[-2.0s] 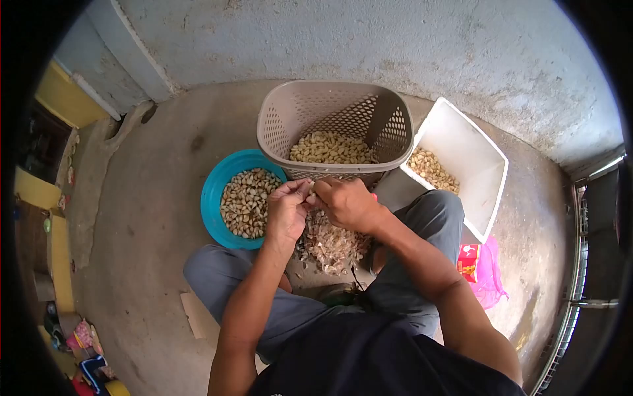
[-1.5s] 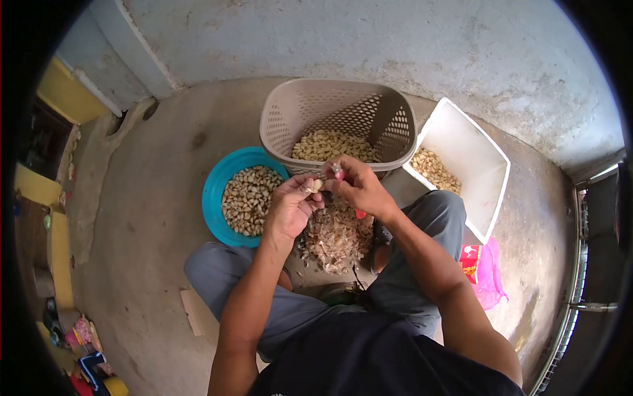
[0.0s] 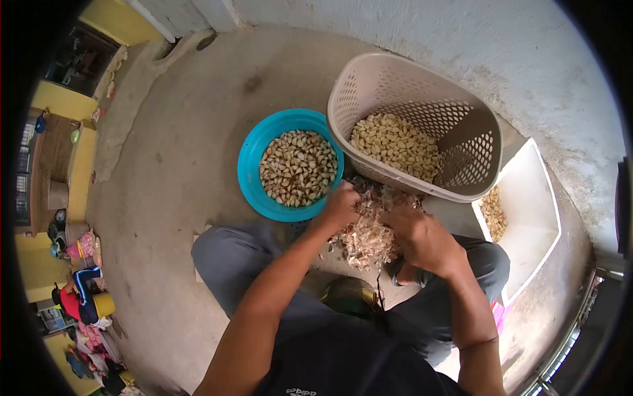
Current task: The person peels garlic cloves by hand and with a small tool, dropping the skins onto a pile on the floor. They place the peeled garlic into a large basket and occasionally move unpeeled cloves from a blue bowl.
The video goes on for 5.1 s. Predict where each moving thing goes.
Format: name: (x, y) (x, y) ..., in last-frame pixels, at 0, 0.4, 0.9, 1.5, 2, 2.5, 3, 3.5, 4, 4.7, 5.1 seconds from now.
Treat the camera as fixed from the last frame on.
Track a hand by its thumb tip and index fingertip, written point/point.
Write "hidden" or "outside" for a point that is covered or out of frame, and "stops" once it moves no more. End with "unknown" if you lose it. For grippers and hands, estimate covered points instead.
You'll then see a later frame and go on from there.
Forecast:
red utility knife: (422, 225) (429, 218) hidden hidden (397, 169) (386, 172) (399, 173) (412, 174) (412, 174) (308, 153) (352, 172)
handful of unpeeled garlic cloves: hidden hidden (283, 163) (271, 137) (338, 154) (370, 169) (372, 173) (380, 189) (380, 188) (294, 154) (289, 159)
garlic clove: hidden hidden hidden hidden (349, 132) (374, 160) (375, 164) (393, 175) (392, 177) (291, 135) (299, 142)
left hand: (351, 207)/(355, 196) (322, 165)/(313, 150) (293, 154)/(292, 158) (265, 113)/(263, 119) (342, 119)/(349, 126) (378, 133)/(377, 139) (373, 140)/(373, 147) (394, 156)/(398, 162) (395, 156)/(395, 161) (285, 119)/(285, 126) (297, 123)/(298, 127)
right hand: (401, 243)/(388, 221) (398, 235)/(392, 223) (398, 242)/(381, 224) (379, 249)/(368, 232) (375, 166)/(378, 148) (372, 181)/(393, 175) (376, 193)/(388, 177) (402, 177)/(414, 181) (402, 178)/(416, 182) (299, 167)/(318, 157) (321, 148)/(328, 141)

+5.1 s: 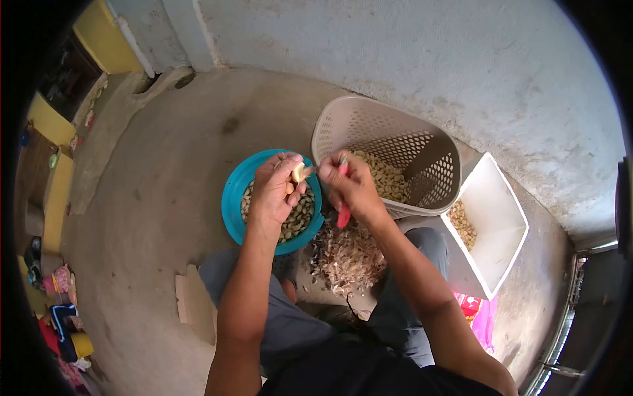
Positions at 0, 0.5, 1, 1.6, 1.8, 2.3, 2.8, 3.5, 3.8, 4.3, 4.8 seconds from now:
red utility knife: (343, 194) (334, 190) (331, 188) (332, 197) (332, 195) (342, 195) (353, 192) (332, 180) (324, 175) (332, 188) (328, 193)
garlic clove: (298, 172) (316, 167) (315, 163) (309, 168) (309, 170) (326, 167) (330, 172) (374, 150) hidden hidden hidden
left hand: (297, 156)/(296, 160) (298, 149)/(298, 159) (307, 165)/(306, 166) (303, 171)/(304, 173) (301, 171)/(303, 172) (290, 167)/(291, 169) (322, 192)/(316, 196) (293, 159)/(302, 169) (291, 155)/(297, 168) (284, 152)/(293, 168) (277, 152)/(285, 164)
right hand: (319, 175)/(322, 170) (311, 170)/(317, 166) (311, 164)/(321, 164) (315, 157)/(312, 172) (311, 158)/(309, 172) (335, 151)/(322, 163) (334, 160)/(328, 169) (369, 154)/(376, 141) (302, 180)/(305, 164) (305, 169)/(310, 165) (303, 179)/(312, 180)

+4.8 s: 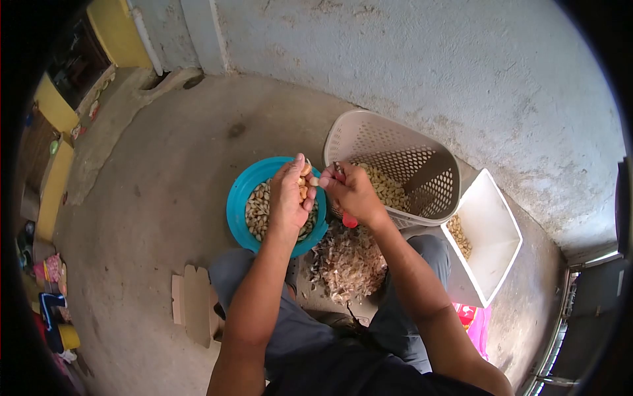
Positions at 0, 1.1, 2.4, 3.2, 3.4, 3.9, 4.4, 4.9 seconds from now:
red utility knife: (344, 197) (345, 178) (359, 190) (356, 178) (363, 199) (362, 201) (365, 201) (398, 186)
handful of unpeeled garlic cloves: (304, 189) (313, 197) (307, 200) hidden hidden hidden hidden (347, 220)
garlic clove: (306, 168) (328, 177) (324, 177) (339, 181) (342, 182) (340, 183) (349, 178) (382, 166)
left hand: (300, 155)/(306, 168) (323, 171)/(331, 173) (316, 170)/(326, 174) (334, 184)/(338, 184) (336, 187)/(338, 188) (337, 187)/(339, 188) (339, 191)/(342, 190) (357, 226)/(354, 220)
right hand: (322, 183)/(329, 184) (333, 180)/(347, 183) (338, 188)/(339, 178) (344, 178)/(356, 178) (344, 179)/(350, 185) (341, 181)/(345, 190) (357, 166)/(352, 178) (380, 164)/(383, 173)

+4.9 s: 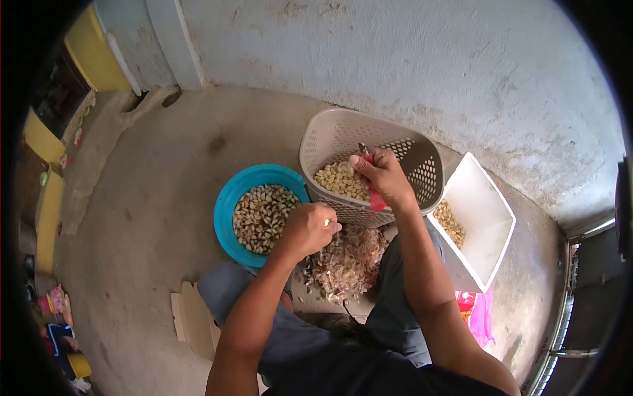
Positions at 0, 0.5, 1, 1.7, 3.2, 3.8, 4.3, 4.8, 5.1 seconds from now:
red utility knife: (372, 181) (323, 197) (324, 192) (329, 191) (321, 184) (316, 185) (304, 189) (319, 192) (328, 194)
handful of unpeeled garlic cloves: (326, 222) (299, 208) (282, 203) (287, 205) (291, 208) (292, 211) (291, 212) (290, 211) (298, 216)
garlic clove: hidden hidden (290, 181) (301, 181) (304, 182) (304, 185) (296, 190) (296, 184) (307, 183)
left hand: (336, 226)/(333, 221) (297, 174)/(307, 181) (281, 173)/(287, 176) (291, 176)/(299, 178) (296, 179)/(304, 177) (297, 182)/(302, 182) (290, 183)/(296, 184) (287, 178)/(294, 182) (301, 180)/(306, 187)
right hand: (351, 162)/(356, 171) (311, 200)/(312, 185) (305, 184)/(307, 175) (310, 173)/(309, 175) (309, 191)/(319, 183) (305, 194)/(319, 184) (299, 198)/(310, 195) (301, 213)/(309, 196) (308, 192)/(313, 183)

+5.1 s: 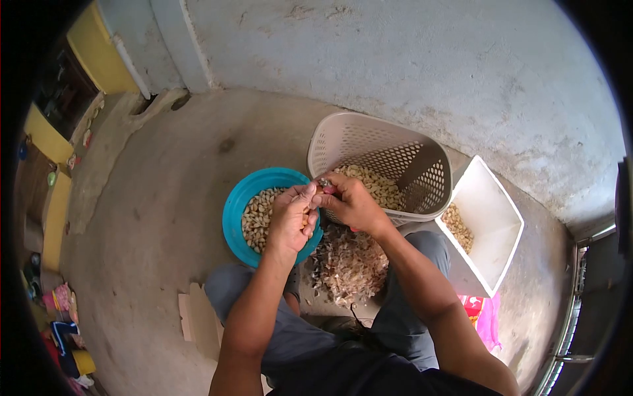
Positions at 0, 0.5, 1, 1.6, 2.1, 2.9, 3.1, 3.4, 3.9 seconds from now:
red utility knife: (335, 199) (334, 194) (344, 202) (342, 212) (337, 220) (344, 213) (342, 214) (346, 208) (354, 203)
garlic clove: (315, 187) (323, 194) (322, 190) (320, 193) (319, 194) (324, 186) (318, 190) (325, 185) (330, 190)
left hand: (308, 184)/(314, 191) (316, 194)/(321, 194) (316, 192)/(319, 194) (315, 195)/(316, 202) (314, 196)/(315, 198) (312, 190)/(312, 194) (310, 191)/(309, 194) (308, 191)/(309, 194) (325, 193)/(326, 196)
right hand: (315, 196)/(320, 187) (326, 204)/(335, 192) (320, 192)/(329, 191) (322, 190)/(327, 194) (324, 183)/(319, 186) (333, 176)/(326, 189) (324, 184)/(322, 197) (333, 179)/(327, 179) (332, 193)/(334, 186)

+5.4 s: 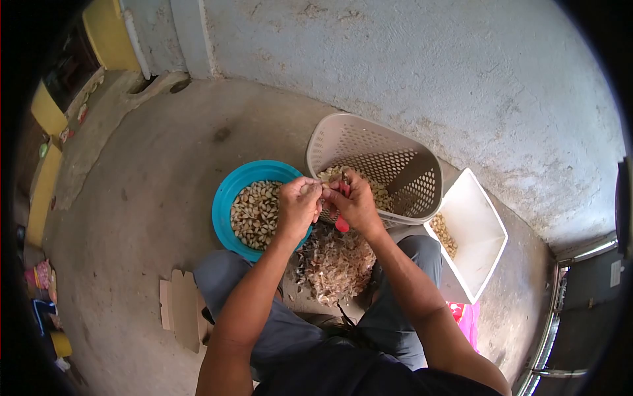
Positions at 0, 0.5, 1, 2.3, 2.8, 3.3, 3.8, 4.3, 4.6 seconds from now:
red utility knife: (343, 204) (346, 208) (344, 209) (344, 213) (338, 212) (343, 220) (349, 216) stops
right hand: (325, 190)/(332, 188) (331, 187)/(327, 178) (336, 181)/(332, 173) (333, 187)/(335, 183) (327, 182)/(326, 184) (336, 178)/(329, 192) (340, 183)/(329, 183) (334, 187)/(327, 185) (334, 191)/(330, 185)

